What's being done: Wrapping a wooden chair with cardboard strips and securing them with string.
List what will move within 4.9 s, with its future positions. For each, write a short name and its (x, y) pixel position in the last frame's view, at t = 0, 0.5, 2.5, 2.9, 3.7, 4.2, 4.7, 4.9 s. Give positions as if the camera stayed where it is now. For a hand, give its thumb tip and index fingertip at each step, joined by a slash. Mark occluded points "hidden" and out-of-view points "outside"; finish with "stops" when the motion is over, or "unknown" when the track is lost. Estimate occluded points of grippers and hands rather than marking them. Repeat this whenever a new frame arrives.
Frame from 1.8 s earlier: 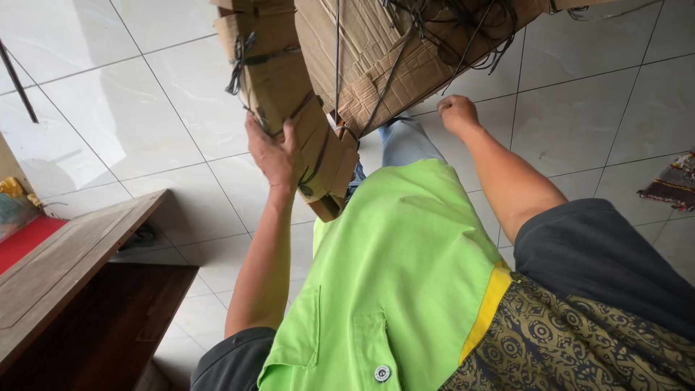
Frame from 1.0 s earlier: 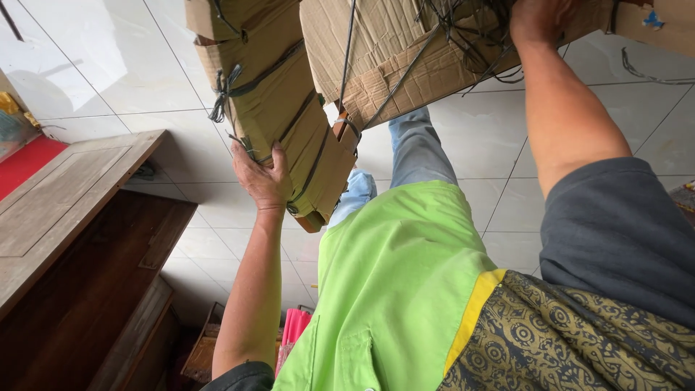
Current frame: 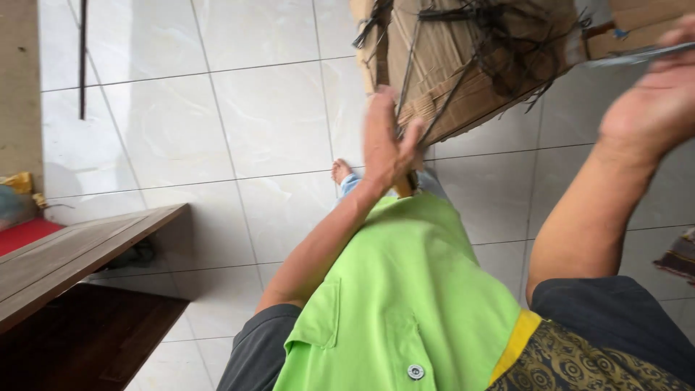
black plastic string: (635, 56) (412, 131) (540, 148) (455, 29) outside outside outside outside
left hand: (418, 120)/(393, 94) (378, 83)/(402, 99) (272, 26)/(271, 40) (346, 18)/(347, 27) (319, 29)/(315, 30) outside outside outside
right hand: (681, 53)/(657, 58) (437, 146)/(429, 163) (613, 145)/(609, 142) (454, 33)/(453, 37) (386, 40)/(390, 42) (472, 21)/(462, 19) outside outside

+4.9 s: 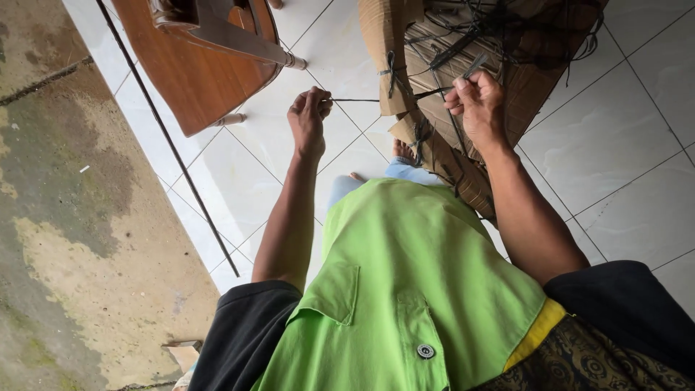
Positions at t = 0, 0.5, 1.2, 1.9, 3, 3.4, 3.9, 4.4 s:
black plastic string: (391, 99) (408, 93) (404, 101) (391, 98) (393, 101) (392, 100) (391, 98) (403, 98)
left hand: (316, 87)/(326, 95) (408, 91)/(411, 90) (400, 95)/(389, 109) (386, 88)/(377, 79) (365, 112)/(368, 129) (374, 96)/(377, 111) (369, 103)/(375, 118) (385, 91)/(390, 105)
right hand: (459, 79)/(460, 86) (412, 95)/(416, 95) (414, 90)/(415, 94) (402, 104)/(390, 102) (424, 86)/(439, 92) (404, 93)/(412, 104) (406, 74)/(409, 95) (434, 86)/(436, 100)

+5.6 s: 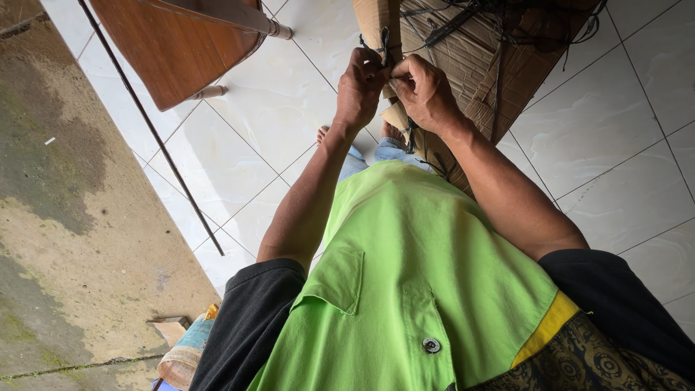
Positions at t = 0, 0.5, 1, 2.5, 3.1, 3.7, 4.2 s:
black plastic string: (389, 74) (386, 72) (387, 78) (387, 79) (382, 103) stops
left hand: (389, 70)/(377, 65) (381, 86)/(372, 56) (380, 86)/(377, 56) (373, 92)/(373, 92) (392, 56)/(367, 56) (387, 54)/(368, 52) (386, 50)/(368, 51)
right hand: (394, 81)/(396, 77) (389, 71)/(389, 68) (389, 79)/(386, 73) (400, 65)/(405, 68) (449, 112)/(443, 118) (455, 22)/(463, 11) (472, 24)/(470, 13)

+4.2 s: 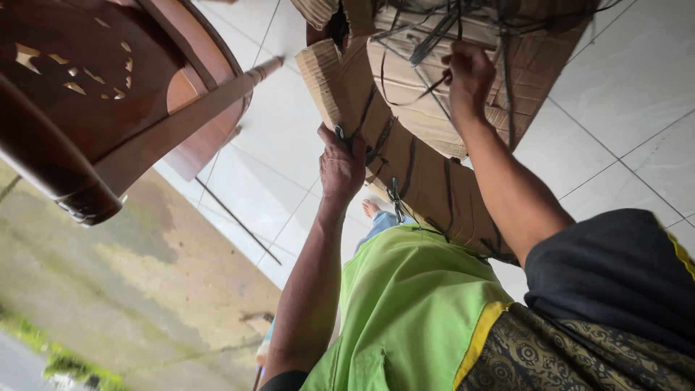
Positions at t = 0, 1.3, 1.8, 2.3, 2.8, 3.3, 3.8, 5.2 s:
black plastic string: (432, 87) (370, 287) (433, 334) (595, 215) (545, 152) (441, 140) (431, 146) (411, 243)
left hand: (356, 134)/(339, 137) (256, 338)/(289, 292) (409, 361)/(432, 307) (373, 241)/(390, 225) (392, 199)/(394, 189) (390, 198)/(389, 195) (366, 196)/(370, 204) (425, 250)/(410, 261)
right hand: (453, 58)/(448, 47) (512, 271)/(502, 259) (443, 334)/(428, 321) outside (497, 139)/(485, 132) (434, 141)/(434, 145) (481, 113)/(482, 111) (433, 247)/(421, 209)

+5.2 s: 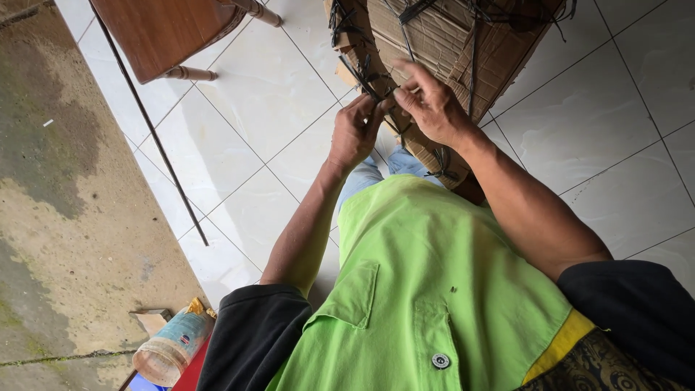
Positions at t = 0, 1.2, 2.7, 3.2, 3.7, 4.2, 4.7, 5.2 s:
black plastic string: (376, 96) (394, 83) (383, 85) (391, 87) (398, 103) (387, 105) (390, 105) (392, 98)
left hand: (388, 105)/(369, 124) (400, 83)/(377, 99) (381, 85)/(366, 53) (382, 90)/(388, 92) (395, 96)/(389, 95) (375, 115)/(372, 123) (355, 127)/(351, 140) (361, 125)/(348, 141)
right hand: (398, 91)/(393, 63) (415, 90)/(404, 95) (411, 90)/(384, 89) (402, 90)/(398, 83) (400, 95)/(402, 100) (407, 89)/(400, 89) (434, 71)/(437, 90) (439, 42)/(436, 63)

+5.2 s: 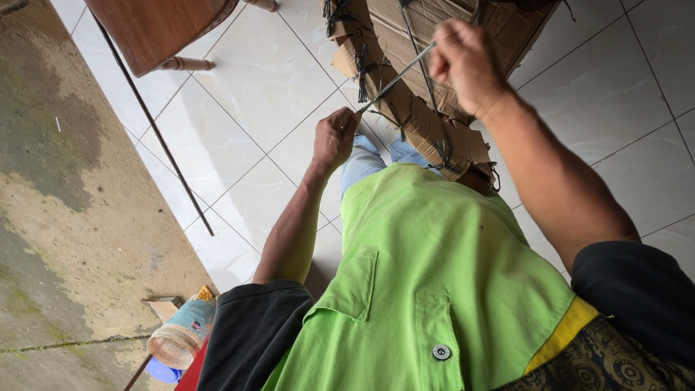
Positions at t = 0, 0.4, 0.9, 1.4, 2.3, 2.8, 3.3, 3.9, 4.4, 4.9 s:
black plastic string: (389, 87) (397, 90) (406, 82) (381, 74) (374, 81) (379, 80) (374, 88) (377, 88) stops
left hand: (358, 115)/(346, 132) (352, 112)/(345, 130) (384, 83)/(384, 87) (389, 89)/(378, 100) (379, 75)/(368, 95) (379, 74)/(372, 84) (377, 99)/(371, 65) (365, 101)/(373, 80) (380, 99)/(373, 97) (363, 104)/(360, 108)
right hand: (437, 27)/(434, 49) (464, 55)/(460, 67) (470, 34)/(459, 53) (393, 65)/(385, 57) (379, 87)/(389, 80) (384, 82)/(388, 78) (386, 99)/(376, 82) (381, 100)/(376, 95) (383, 95)/(378, 96) (404, 82)/(410, 85)

